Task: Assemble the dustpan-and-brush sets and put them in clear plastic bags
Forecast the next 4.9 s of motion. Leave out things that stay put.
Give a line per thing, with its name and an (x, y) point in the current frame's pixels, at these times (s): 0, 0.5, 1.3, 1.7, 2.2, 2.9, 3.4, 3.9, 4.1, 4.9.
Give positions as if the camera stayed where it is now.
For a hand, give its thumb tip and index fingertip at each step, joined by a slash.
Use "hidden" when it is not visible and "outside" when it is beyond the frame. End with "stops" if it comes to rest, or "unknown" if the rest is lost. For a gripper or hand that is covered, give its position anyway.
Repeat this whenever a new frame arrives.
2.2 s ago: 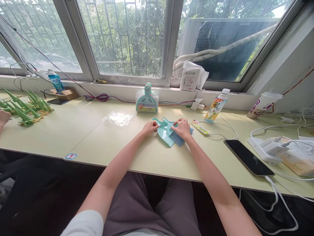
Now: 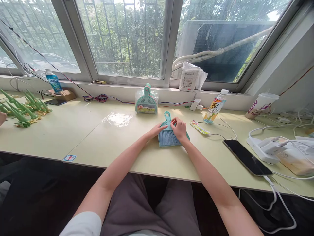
mint green dustpan: (169, 133) (161, 124) (159, 122) (159, 120) (161, 117) (165, 118) (168, 118) (171, 119) (169, 120) (163, 124)
mint brush with blue bristles: (169, 132) (161, 123) (158, 120) (158, 119) (160, 116) (164, 117) (167, 117) (170, 118) (168, 118) (161, 123)
colorful label card: (199, 128) (200, 129) (160, 124) (162, 123) (164, 122) (168, 122) (171, 121) (173, 123) (171, 122) (166, 126)
clear plastic bag: (117, 119) (117, 119) (117, 119) (117, 119) (117, 119) (117, 119) (138, 105) (147, 123) (144, 122) (136, 117)
left hand: (168, 126)/(170, 124) (158, 123)/(156, 121) (158, 119)/(158, 119) (158, 124)/(156, 118) (159, 123)/(157, 116) (139, 117)/(139, 112) (131, 114)/(136, 113) (145, 121)/(146, 119) (144, 124)/(148, 121) (136, 120)/(141, 114)
right hand: (171, 123)/(171, 123) (191, 128)/(189, 125) (167, 124)/(162, 124) (164, 128)/(159, 126) (170, 122)/(172, 119) (171, 123)/(174, 120) (174, 123)/(177, 121) (176, 124)/(179, 122) (175, 124)/(176, 121) (170, 125)/(171, 123)

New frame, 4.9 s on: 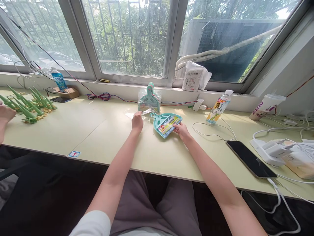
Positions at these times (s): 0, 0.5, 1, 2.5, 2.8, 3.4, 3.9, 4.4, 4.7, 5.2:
mint green dustpan: (165, 123) (164, 122) (167, 117) (169, 114) (169, 114) (171, 116) (169, 115) (172, 112) (169, 114) (169, 113)
mint brush with blue bristles: (164, 122) (163, 121) (166, 117) (168, 113) (168, 114) (170, 115) (168, 115) (171, 111) (168, 113) (168, 113)
colorful label card: (168, 125) (167, 124) (169, 121) (172, 120) (171, 120) (171, 123) (170, 122) (172, 117) (169, 120) (170, 119)
clear plastic bag: (139, 116) (149, 108) (152, 106) (162, 108) (163, 108) (167, 110) (166, 111) (169, 110) (167, 116) (166, 115)
left hand: (138, 118)/(144, 113) (151, 118)/(156, 114) (149, 110)/(150, 109) (166, 120)/(167, 118) (166, 121)/(165, 117) (167, 125)/(168, 119) (166, 124)/(166, 118) (168, 123)/(174, 124) (160, 113)/(165, 113) (148, 108)/(163, 111)
right hand: (173, 124)/(174, 122) (171, 124)/(172, 121) (173, 121)/(174, 119) (174, 119)/(176, 118) (173, 120)/(175, 118) (179, 117)/(178, 120) (179, 116)/(176, 118) (175, 118)/(177, 117) stops

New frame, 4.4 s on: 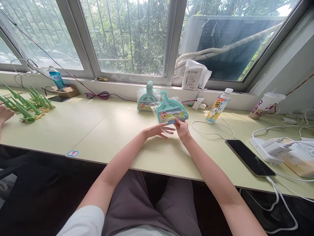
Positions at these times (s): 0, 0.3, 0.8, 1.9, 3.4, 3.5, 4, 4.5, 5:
mint green dustpan: (171, 111) (168, 112) (168, 112) (169, 113) (164, 115) (165, 115) (166, 115) (168, 119) (173, 115)
mint brush with blue bristles: (170, 110) (167, 112) (167, 112) (168, 112) (163, 113) (164, 113) (165, 114) (168, 118) (173, 114)
colorful label card: (172, 115) (169, 119) (169, 117) (170, 120) (166, 120) (166, 120) (167, 120) (168, 125) (172, 121)
clear plastic bag: (168, 109) (166, 114) (165, 114) (167, 117) (164, 117) (165, 117) (166, 117) (168, 120) (172, 117)
left hand: (168, 122)/(173, 123) (159, 112)/(164, 112) (147, 106)/(163, 110) (164, 122)/(164, 117) (158, 122)/(160, 121) (160, 124)/(161, 122) (162, 127)/(163, 123) (163, 127)/(163, 121) (164, 122)/(161, 122)

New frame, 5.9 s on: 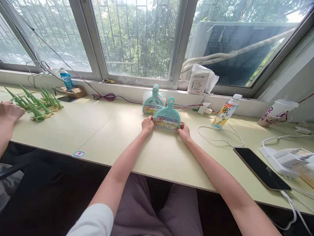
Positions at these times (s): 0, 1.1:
mint green dustpan: (167, 116) (153, 105)
mint brush with blue bristles: (167, 115) (153, 104)
colorful label card: (166, 123) (153, 111)
clear plastic bag: (167, 117) (153, 105)
left hand: (155, 121)/(154, 119) (144, 111)/(143, 109)
right hand: (174, 128)/(177, 123) (162, 112)/(166, 111)

